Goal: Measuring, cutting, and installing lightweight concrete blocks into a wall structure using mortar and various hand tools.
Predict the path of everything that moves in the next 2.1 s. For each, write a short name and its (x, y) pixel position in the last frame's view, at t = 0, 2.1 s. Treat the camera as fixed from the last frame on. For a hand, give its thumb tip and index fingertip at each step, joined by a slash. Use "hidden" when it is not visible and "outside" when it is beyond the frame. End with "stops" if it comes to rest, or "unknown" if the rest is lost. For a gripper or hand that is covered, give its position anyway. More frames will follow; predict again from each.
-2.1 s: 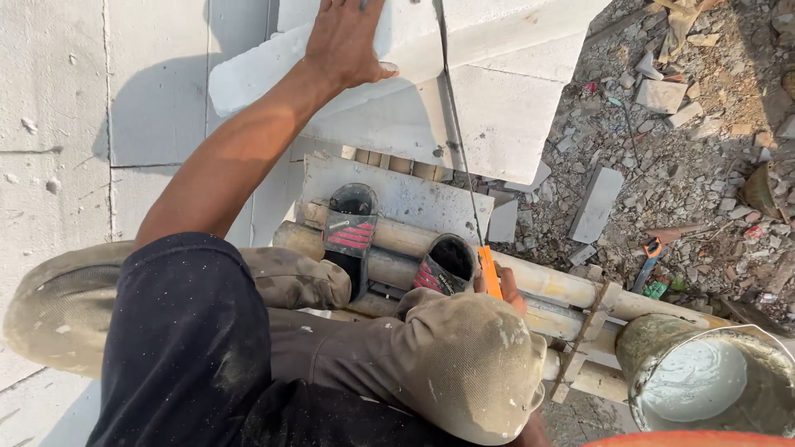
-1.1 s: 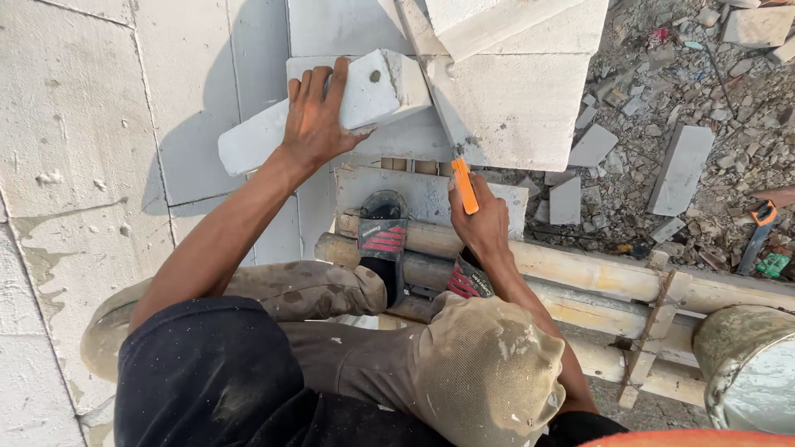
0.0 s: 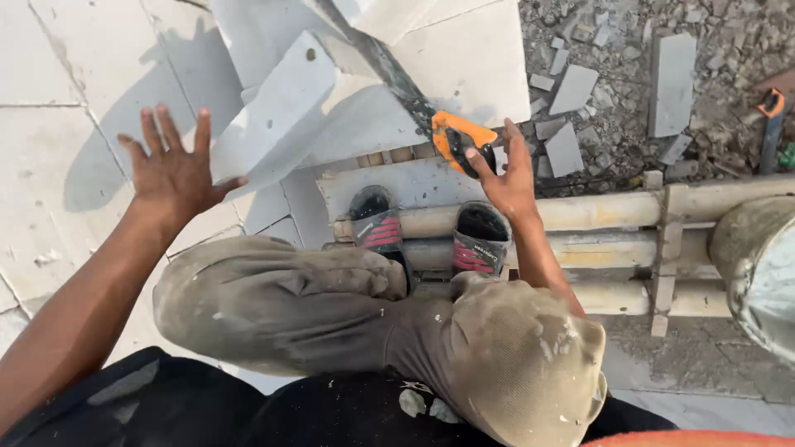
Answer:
hand saw with orange handle: (407, 93) (395, 113)
left hand: (244, 182)/(202, 115) (570, 188)/(578, 187)
right hand: (469, 153)/(510, 120) outside

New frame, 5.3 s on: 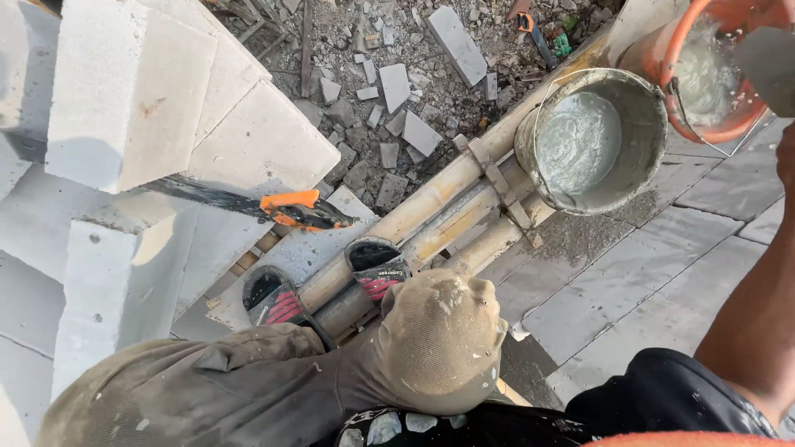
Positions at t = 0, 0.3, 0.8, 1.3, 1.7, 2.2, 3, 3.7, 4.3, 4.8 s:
trowel with wooden handle: (770, 75) (648, 144) (619, 147) (653, 151) (596, 176) (649, 162) (21, 414) (86, 274) (672, 157) (580, 153)
left hand: (8, 356)/(19, 352) (94, 385)/(63, 366) (48, 424)/(69, 409) (109, 409)/outside (117, 398)/(7, 431) (101, 396)/(52, 424) outside outside (11, 275)/(26, 253) outside
right hand: (737, 133)/(760, 121) (681, 163)/(676, 129) (631, 160)/(658, 161) (639, 160)/(647, 165) (601, 178)/(615, 192) (659, 185)/(645, 202) (43, 404)/(53, 380) (119, 268)/(120, 256) (667, 185)/(693, 188) (600, 170)/(595, 188)

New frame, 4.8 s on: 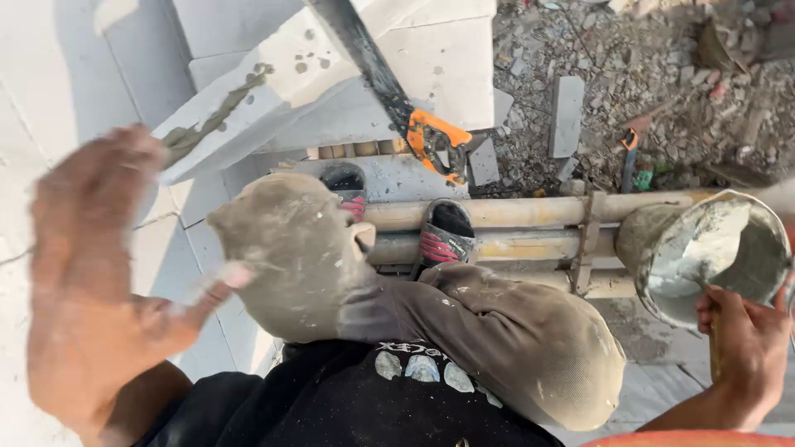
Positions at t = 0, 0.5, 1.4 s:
trowel with wooden handle: (711, 263) (300, 31) (576, 17)
left hand: (263, 325)/(220, 196) (315, 379)/(289, 344) (296, 346)/(273, 242)
right hand: (717, 287)/(701, 297) (360, 52)/(377, 57) (588, 97)/(594, 98)

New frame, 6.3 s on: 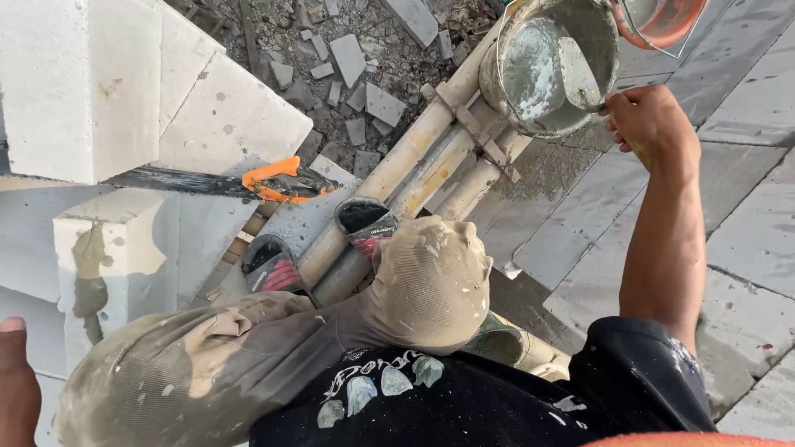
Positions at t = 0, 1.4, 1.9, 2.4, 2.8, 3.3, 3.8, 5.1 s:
cut white concrete block: (118, 263) (118, 263) (124, 292) (125, 279) outside hidden hidden outside
trowel with wooden handle: (586, 87) outside (578, 53) (529, 102) (520, 88) stops
left hand: (20, 336)/(29, 346) (60, 395)/(86, 416) (137, 356)/(11, 385) (128, 333)/(53, 321) outside unknown
right hand: (611, 93)/(603, 112) (654, 34)/(665, 8) unknown

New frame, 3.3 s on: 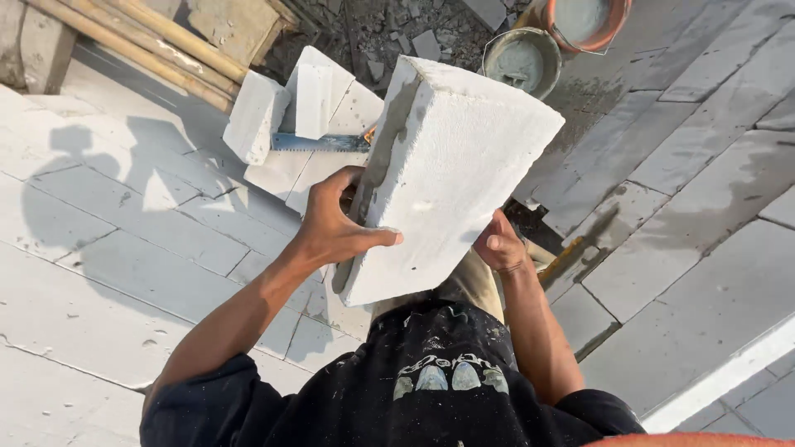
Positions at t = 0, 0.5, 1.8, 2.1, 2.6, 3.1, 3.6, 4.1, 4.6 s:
cut white concrete block: (441, 176) (624, 253) outside outside outside outside (525, 440) (521, 427) (520, 420)
left hand: (395, 234)/(378, 180) (782, 413)/outside outside outside outside outside outside outside outside
right hand: (490, 239)/(471, 188) (666, 382)/(658, 307) (286, 352)/(276, 336) (271, 271)/(271, 252) (306, 294)/(297, 277) (306, 298)/(297, 285) (308, 316)/(298, 304) (311, 308)/(300, 296) (326, 323)/(316, 312)

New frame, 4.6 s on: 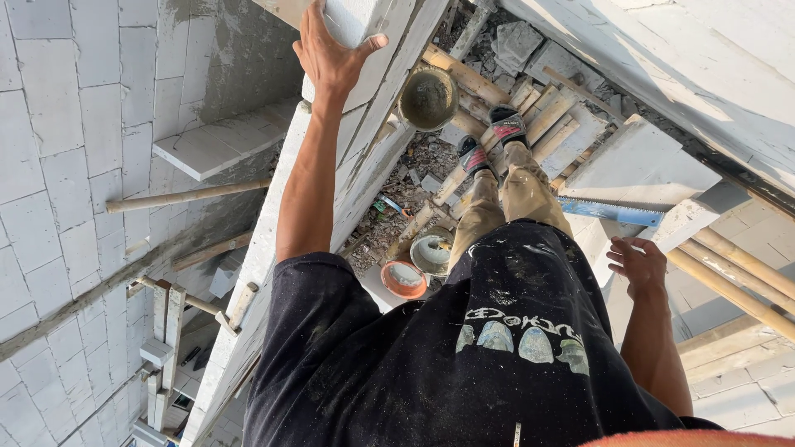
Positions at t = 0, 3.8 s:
cut white concrete block: (366, 37) (297, 217)
left hand: (387, 48)/outside (331, 112)/(307, 92)
right hand: (614, 241)/(623, 243) (250, 281)/(252, 280)

